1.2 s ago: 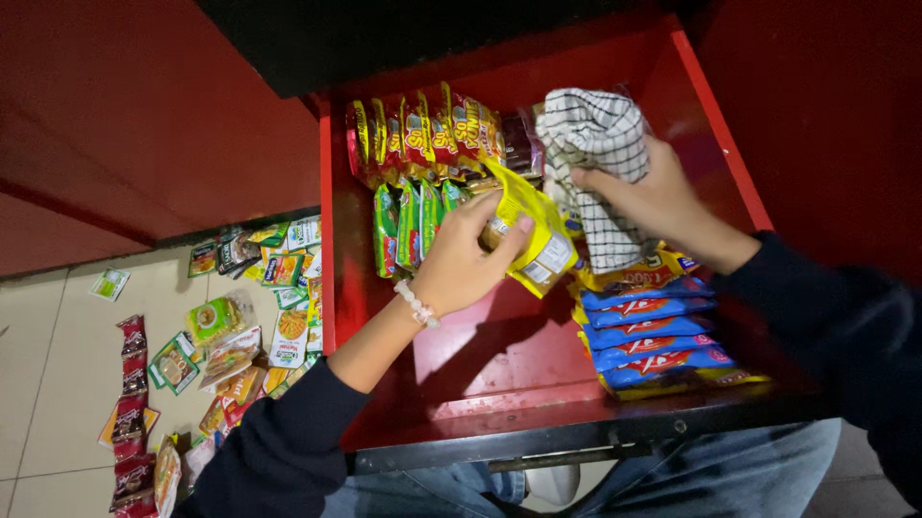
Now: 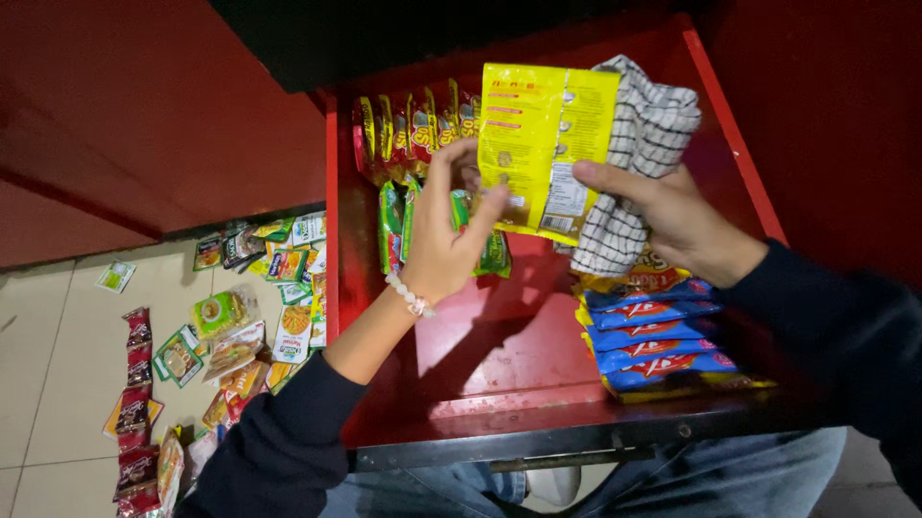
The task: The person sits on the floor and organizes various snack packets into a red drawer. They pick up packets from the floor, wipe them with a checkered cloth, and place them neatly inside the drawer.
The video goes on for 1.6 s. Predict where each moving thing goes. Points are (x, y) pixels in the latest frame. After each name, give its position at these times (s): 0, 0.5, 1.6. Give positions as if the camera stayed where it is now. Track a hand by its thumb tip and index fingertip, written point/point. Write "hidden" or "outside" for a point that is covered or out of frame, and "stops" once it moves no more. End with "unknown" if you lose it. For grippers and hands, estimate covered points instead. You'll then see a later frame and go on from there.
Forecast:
yellow snack packet: (545, 148) (547, 158) (562, 137)
white checkered cloth: (640, 151) (659, 147) (673, 126)
left hand: (505, 193)/(477, 147) (540, 255)/(476, 176) (491, 181)/(477, 129)
right hand: (582, 175)/(567, 143) (590, 191)/(574, 145) (595, 168)/(596, 110)

